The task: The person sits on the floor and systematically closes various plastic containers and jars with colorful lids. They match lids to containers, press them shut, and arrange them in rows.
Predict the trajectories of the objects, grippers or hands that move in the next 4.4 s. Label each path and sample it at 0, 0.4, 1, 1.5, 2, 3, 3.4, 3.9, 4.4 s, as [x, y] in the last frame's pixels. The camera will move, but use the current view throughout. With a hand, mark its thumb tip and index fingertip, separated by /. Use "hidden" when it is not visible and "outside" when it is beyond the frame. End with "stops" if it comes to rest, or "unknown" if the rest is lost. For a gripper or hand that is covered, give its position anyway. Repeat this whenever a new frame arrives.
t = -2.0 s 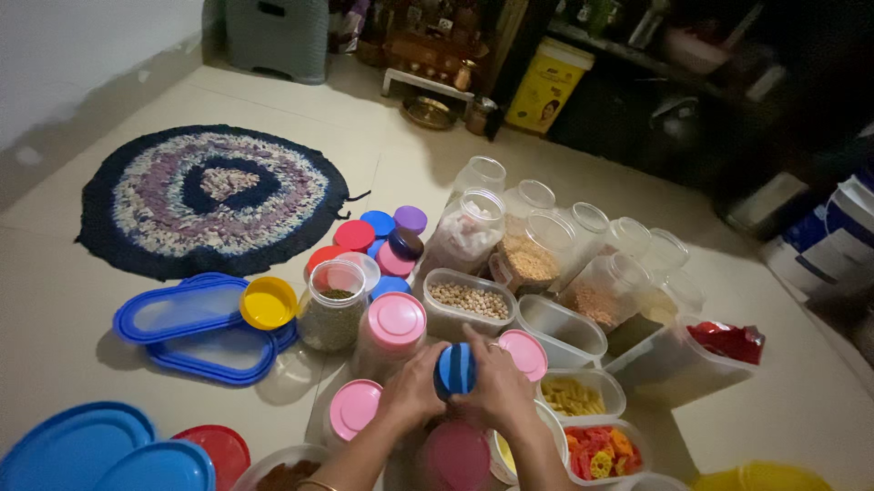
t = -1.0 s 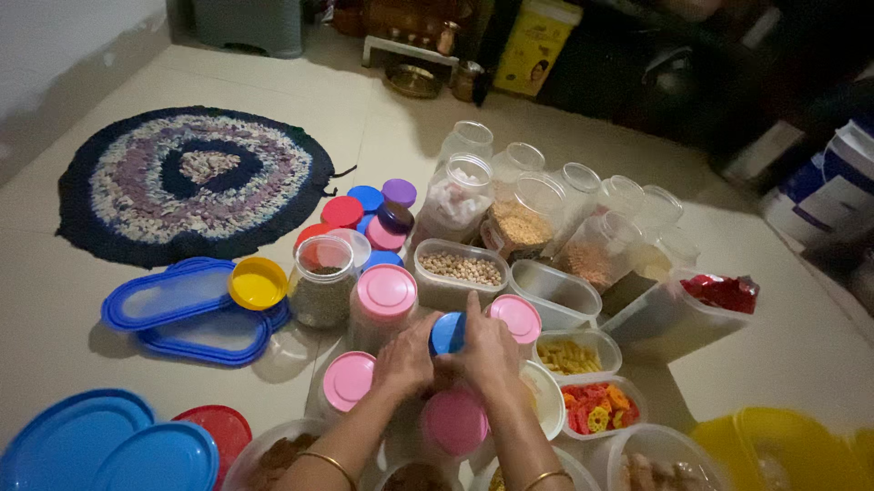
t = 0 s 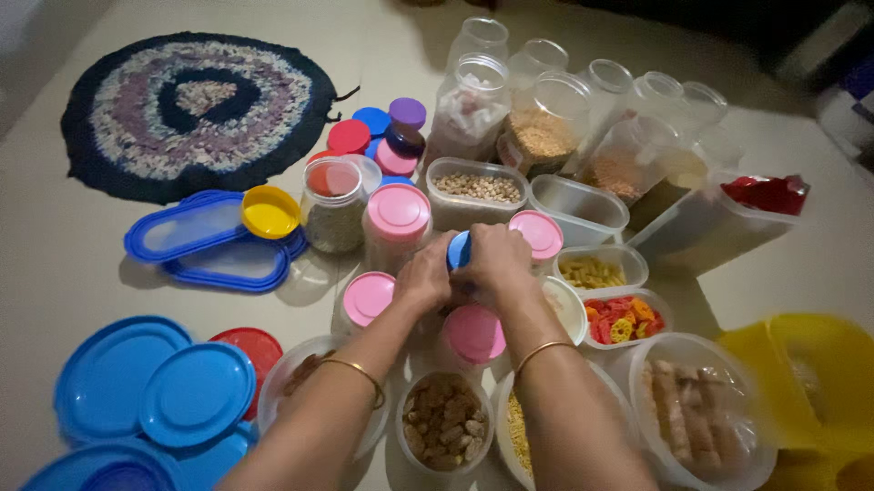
small round blue lid: [197, 393] [197, 393] [197, 393] [197, 393] [197, 393] [356, 336] [449, 382] [439, 401] [446, 407]
left hand: [461, 295]/[454, 241] [460, 290]/[455, 247] [452, 281]/[454, 242] [448, 291]/[442, 227] [204, 341]/[187, 319] [323, 312]/[322, 307] [415, 372]/[400, 363] [401, 379]/[398, 364] [414, 391]/[405, 383]
right hand: [459, 282]/[476, 253] [456, 280]/[480, 256] [453, 279]/[479, 252] [448, 271]/[478, 244] [369, 280]/[359, 257] [407, 327]/[410, 306] [493, 372]/[492, 358] [481, 393]/[483, 383] [495, 389]/[487, 373]

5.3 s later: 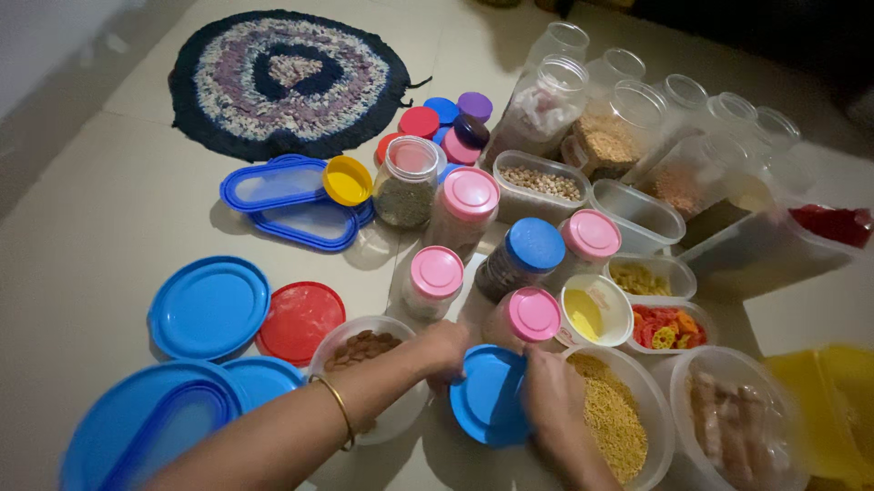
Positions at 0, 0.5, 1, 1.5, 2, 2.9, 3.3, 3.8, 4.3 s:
small round blue lid: [494, 394] [481, 384] [458, 343] [466, 335] [462, 349] [454, 333] stops
round red lid: [300, 322] [300, 322] [300, 322] [300, 322] [300, 322] [277, 300] [281, 308] [303, 249] [439, 185]
left hand: [454, 382]/[445, 366] [459, 335]/[459, 335] [453, 310]/[454, 307] [458, 341]/[467, 329] [460, 348]/[466, 333] [274, 329]/[269, 331] [286, 315]/[272, 319] [306, 230]/[278, 230] [430, 177]/[410, 173]
right hand: [536, 364]/[529, 356] [501, 365]/[514, 358] [442, 384]/[484, 316] [458, 384]/[482, 331] [450, 402]/[482, 327] [295, 301]/[308, 282] [304, 288]/[316, 278] [353, 253]/[354, 245] [494, 195]/[489, 181]

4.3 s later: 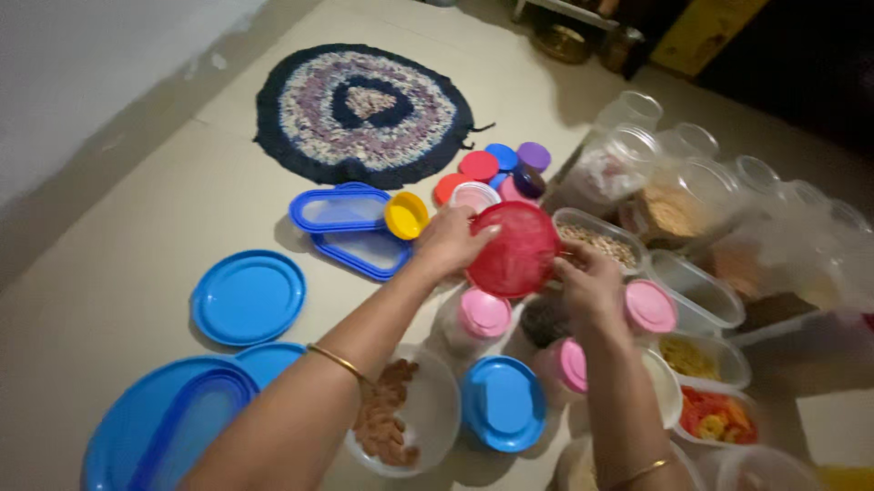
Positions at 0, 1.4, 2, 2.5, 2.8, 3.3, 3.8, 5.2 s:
round red lid: [512, 250] [647, 387] [637, 374] [637, 365] [636, 368] [626, 363] [628, 381] [688, 384]
small white tub with yellow contents: [660, 390] [660, 390] hidden hidden hidden hidden hidden [679, 413]
left hand: [496, 233]/[475, 224] [622, 391]/[611, 348] [612, 390]/[609, 375] [611, 393]/[616, 351] [632, 397]/[631, 383] [604, 386]/[603, 373] [596, 411]/[605, 342] [683, 341]/[657, 337]
right hand: [556, 260]/[552, 245] [662, 424]/[672, 389] [619, 407]/[650, 385] [614, 396]/[642, 370] [610, 431]/[619, 389] [609, 397]/[627, 362] [614, 366]/[648, 364] [733, 385]/[698, 373]

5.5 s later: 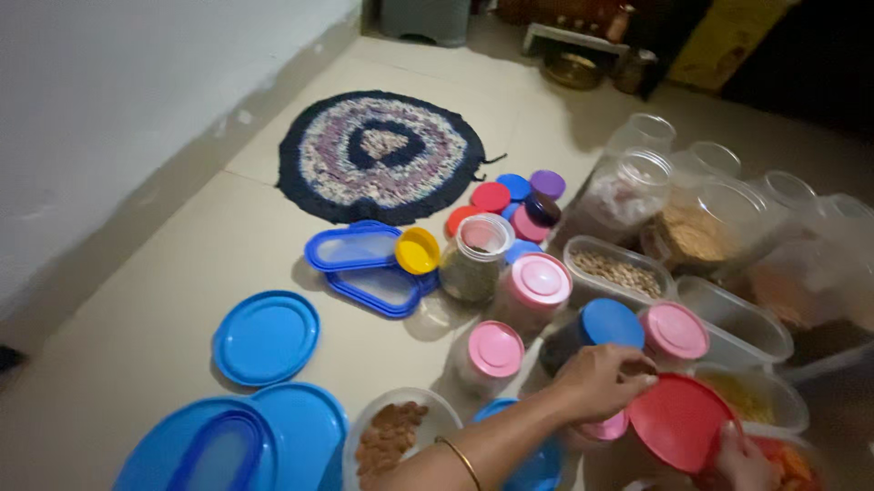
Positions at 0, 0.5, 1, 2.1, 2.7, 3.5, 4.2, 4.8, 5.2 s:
round red lid: [683, 423] [654, 417] stops
small white tub with yellow contents: [666, 458] hidden hidden [629, 452] stops
medium round blue lid: [266, 337] [266, 337] [264, 334] [416, 321] [401, 410] [407, 405] [427, 351] stops
round clear container of almonds: [402, 443] [402, 443] [402, 443] [402, 443] [402, 443] [399, 450] [421, 391] hidden hidden
left hand: [652, 385]/[650, 370] [441, 271]/[443, 268] [263, 286]/[229, 279] [406, 255]/[405, 266] [391, 370]/[399, 353] [404, 345]/[417, 342] [438, 347]/[425, 303] [442, 335]/[423, 292] [439, 324]/[425, 294]
right hand: [720, 402]/[723, 398] [649, 355]/[649, 348] [329, 332]/[331, 329] [476, 336]/[462, 344] [434, 435]/[451, 389] [385, 452]/[441, 387] [393, 403]/[433, 327] [399, 404]/[432, 331] [413, 386]/[433, 326]

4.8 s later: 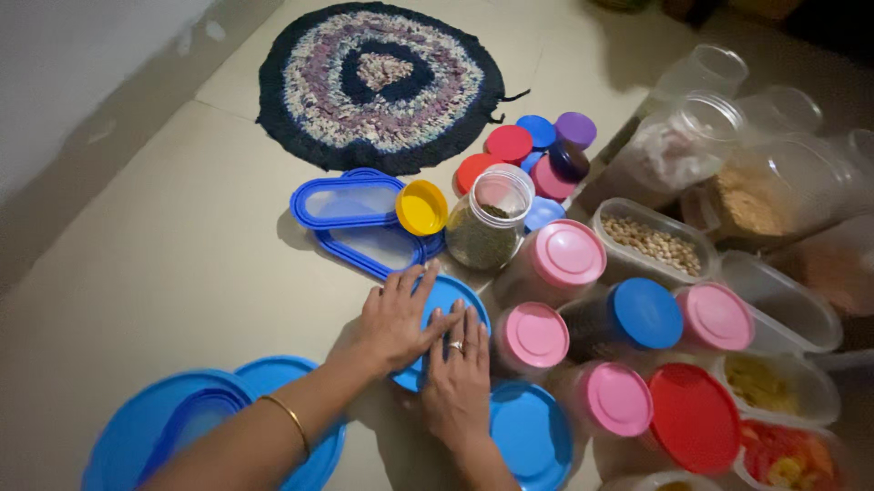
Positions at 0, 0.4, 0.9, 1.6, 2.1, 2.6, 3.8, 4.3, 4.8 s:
large round blue lid: [287, 406] [287, 406] [287, 406] [279, 415] [298, 369] [318, 325] [716, 412] outside outside
left hand: [451, 317]/[430, 264] [448, 304]/[432, 266] [423, 290]/[416, 270] [292, 376]/[296, 355] [291, 310]/[285, 300] [297, 256]/[290, 254] [630, 381]/[639, 336] outside/[694, 468] outside/[670, 479]
right hand: [397, 390]/[439, 312] [414, 370]/[441, 307] [398, 405]/[435, 319] [331, 435]/[350, 408] [322, 416]/[347, 401] [359, 366]/[371, 345] [855, 445]/[844, 417] outside outside

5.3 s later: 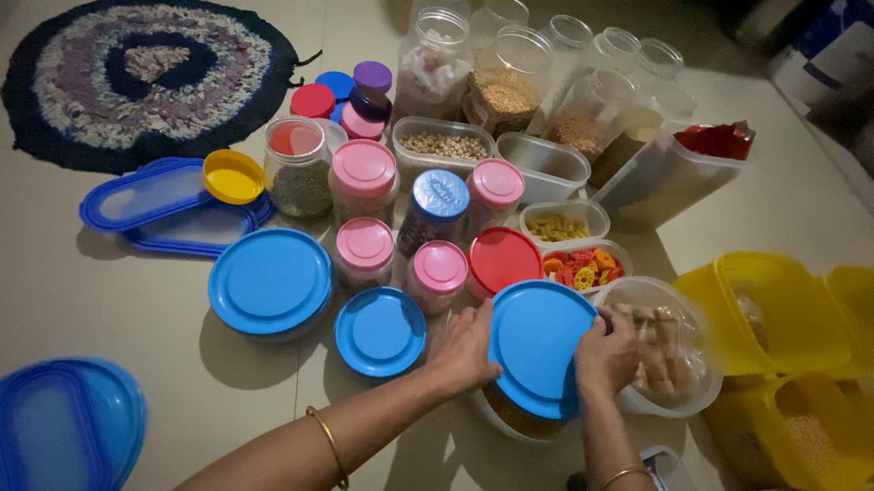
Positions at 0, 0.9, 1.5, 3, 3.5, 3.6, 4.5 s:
large round blue lid: [546, 348] [534, 373] [537, 372] [516, 358] [515, 367] [518, 364] [519, 353]
left hand: [497, 375]/[485, 300] [518, 429]/[497, 327] [541, 439]/[529, 346] [470, 325]/[452, 328] [474, 321]/[451, 325] [474, 322]/[451, 325] [479, 311]/[460, 307]
right hand: [597, 318]/[600, 309] [534, 323]/[550, 298] [530, 299]/[549, 303] [545, 294]/[553, 302] [533, 288]/[546, 299] [534, 289]/[549, 299] [483, 357]/[508, 301]

